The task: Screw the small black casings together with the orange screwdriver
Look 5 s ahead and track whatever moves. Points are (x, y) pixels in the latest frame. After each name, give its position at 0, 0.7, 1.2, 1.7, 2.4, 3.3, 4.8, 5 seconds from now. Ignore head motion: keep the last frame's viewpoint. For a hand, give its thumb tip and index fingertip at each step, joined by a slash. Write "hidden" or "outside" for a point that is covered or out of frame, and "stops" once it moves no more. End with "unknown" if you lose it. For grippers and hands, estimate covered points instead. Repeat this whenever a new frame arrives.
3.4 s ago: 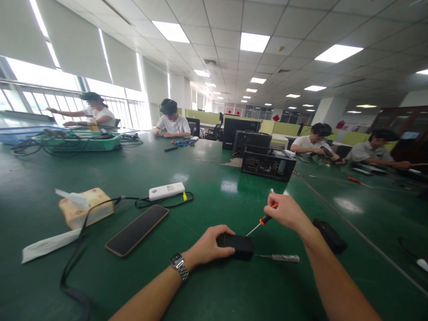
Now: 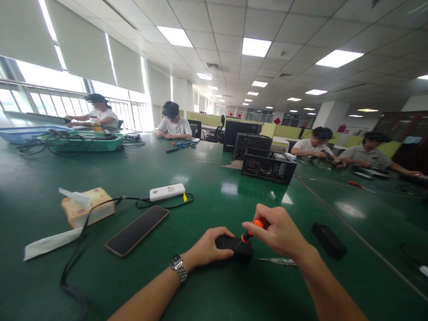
orange-handled screwdriver: (246, 236) (259, 229) (259, 233) stops
clear-handled tester screwdriver: (278, 260) (278, 260) (278, 260) (268, 245) (268, 242) (268, 246) (264, 266) (268, 257)
small black casing: (235, 248) (236, 248) (227, 232) (228, 237) (230, 240) (231, 243) (236, 251) (235, 251)
left hand: (232, 255)/(234, 241) (236, 255)/(234, 238) (227, 238)/(227, 225) (229, 240)/(227, 230) (230, 243)/(229, 234) (232, 248)/(232, 235) (236, 257)/(235, 243) (236, 255)/(235, 243)
right hand: (245, 224)/(262, 229) (273, 221)/(273, 226) (271, 241)/(274, 239) (266, 247)/(268, 254) (266, 244)/(264, 245) (268, 244)/(278, 259) (263, 262)/(268, 274) (269, 254)/(274, 267)

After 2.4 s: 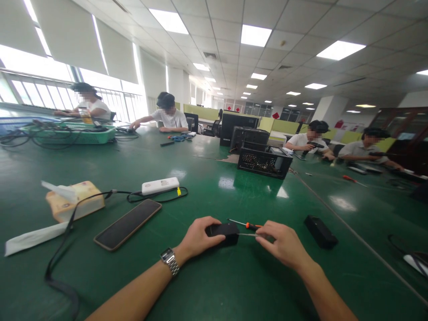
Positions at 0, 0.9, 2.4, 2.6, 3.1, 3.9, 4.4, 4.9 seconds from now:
clear-handled tester screwdriver: (260, 235) (260, 239) (255, 259) (260, 250) (261, 246) (253, 246) stops
small black casing: (223, 234) (224, 236) (228, 244) (228, 244) (227, 241) (230, 246) stops
left hand: (223, 237)/(222, 228) (225, 242)/(225, 229) (229, 250)/(228, 237) (229, 248)/(228, 236) (227, 245)/(226, 233) (231, 253)/(230, 239) stops
right hand: (258, 237)/(257, 238) (261, 237)/(270, 252) (255, 255)/(260, 266) (261, 247)/(265, 259) (259, 242)/(263, 255) (252, 246)/(259, 254) (248, 246)/(257, 261) (250, 230)/(252, 245)

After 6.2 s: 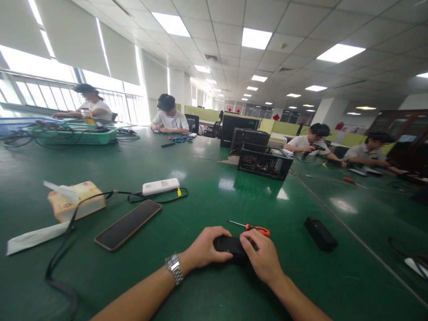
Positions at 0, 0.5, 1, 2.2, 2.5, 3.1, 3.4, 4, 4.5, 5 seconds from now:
clear-handled tester screwdriver: hidden hidden hidden hidden hidden (254, 243) (268, 247) (254, 241) (254, 242) (256, 245)
small black casing: (231, 248) (231, 247) (232, 245) (228, 240) (230, 237) (229, 244) (228, 246) (228, 247) (229, 243) (295, 217)
left hand: (230, 258)/(231, 242) (230, 257)/(231, 241) (230, 256)/(229, 241) (231, 251)/(227, 239) (232, 256)/(230, 224) (230, 248)/(227, 236) (228, 252)/(227, 237) (229, 254)/(227, 238) (230, 251)/(227, 235) (220, 227)/(221, 221)
right hand: (242, 238)/(240, 243) (243, 241)/(239, 242) (244, 241)/(238, 237) (244, 238)/(233, 238) (240, 238)/(239, 238) (254, 231)/(254, 236) (269, 230)/(276, 245) (255, 234)/(259, 245) (238, 262)/(233, 235) (298, 216)/(299, 212)

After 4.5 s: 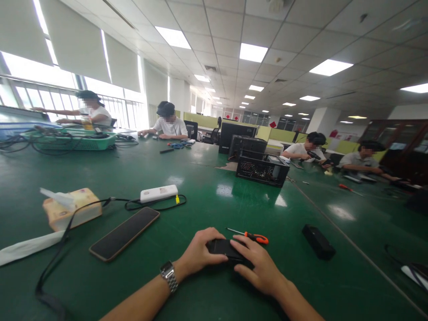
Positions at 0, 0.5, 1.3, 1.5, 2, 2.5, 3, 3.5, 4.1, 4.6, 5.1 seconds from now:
orange-handled screwdriver: (248, 235) (248, 235) (248, 235) (248, 235) (248, 235) (248, 235) (248, 235) (248, 235) (258, 230) (258, 230) (248, 223)
small black casing: (229, 251) (293, 225) stops
small black casing: (318, 242) (318, 242) (318, 242) (318, 242) (318, 242) (320, 240) (250, 230) (228, 255) (219, 240) (219, 242) (223, 251)
left hand: (229, 261)/(226, 244) (219, 235)/(220, 229) (221, 238)/(221, 236) (222, 240)/(222, 238) (221, 239)/(221, 238) (221, 240)/(221, 240) (224, 249)/(225, 231) (227, 263)/(228, 240) (219, 246)/(221, 230) (221, 251)/(223, 235) (225, 259)/(225, 244)
right hand: (238, 271)/(232, 243) (297, 223)/(297, 220) (291, 225)/(293, 233) (286, 222)/(288, 215) (285, 223)/(285, 215) (308, 224)/(312, 219) (254, 235)/(250, 218) (255, 234)/(254, 228) (273, 221)/(270, 224) (271, 225)/(269, 225) (250, 212)/(255, 213)

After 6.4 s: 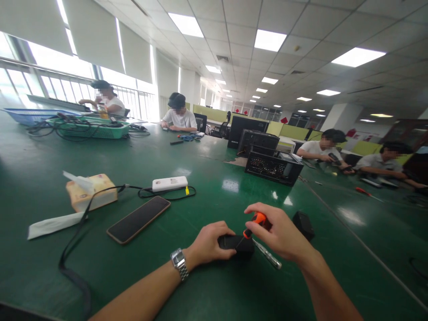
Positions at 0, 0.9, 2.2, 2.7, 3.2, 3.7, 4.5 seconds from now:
orange-handled screwdriver: (248, 233) (263, 230) stops
clear-handled tester screwdriver: (266, 253) (266, 253) (272, 249) (272, 248) (271, 246) (267, 246) (258, 247)
left hand: (233, 254)/(236, 240) (234, 252)/(237, 237) (231, 242)/(232, 232) (231, 242)/(232, 231) (232, 245)/(232, 233) (232, 246)/(232, 233) (232, 251)/(233, 238)
right hand: (249, 224)/(246, 219) (269, 233)/(270, 233) (277, 253)/(274, 256) (278, 250)/(274, 251) (271, 248)/(267, 249) (270, 247)/(264, 247) (257, 238)/(260, 250)

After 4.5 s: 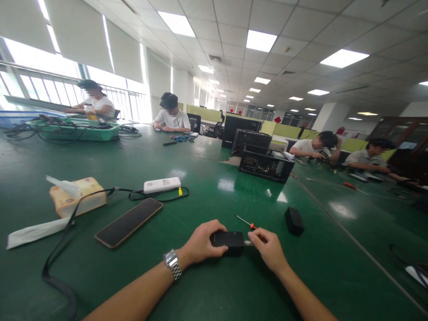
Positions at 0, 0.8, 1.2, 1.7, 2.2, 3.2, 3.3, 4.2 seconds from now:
right hand: (249, 235)/(252, 247) (248, 234)/(259, 250) (251, 234)/(260, 249) (249, 234)/(260, 250) (249, 234)/(259, 252) (248, 235)/(255, 255) (247, 235)/(255, 254) (252, 235)/(260, 248)

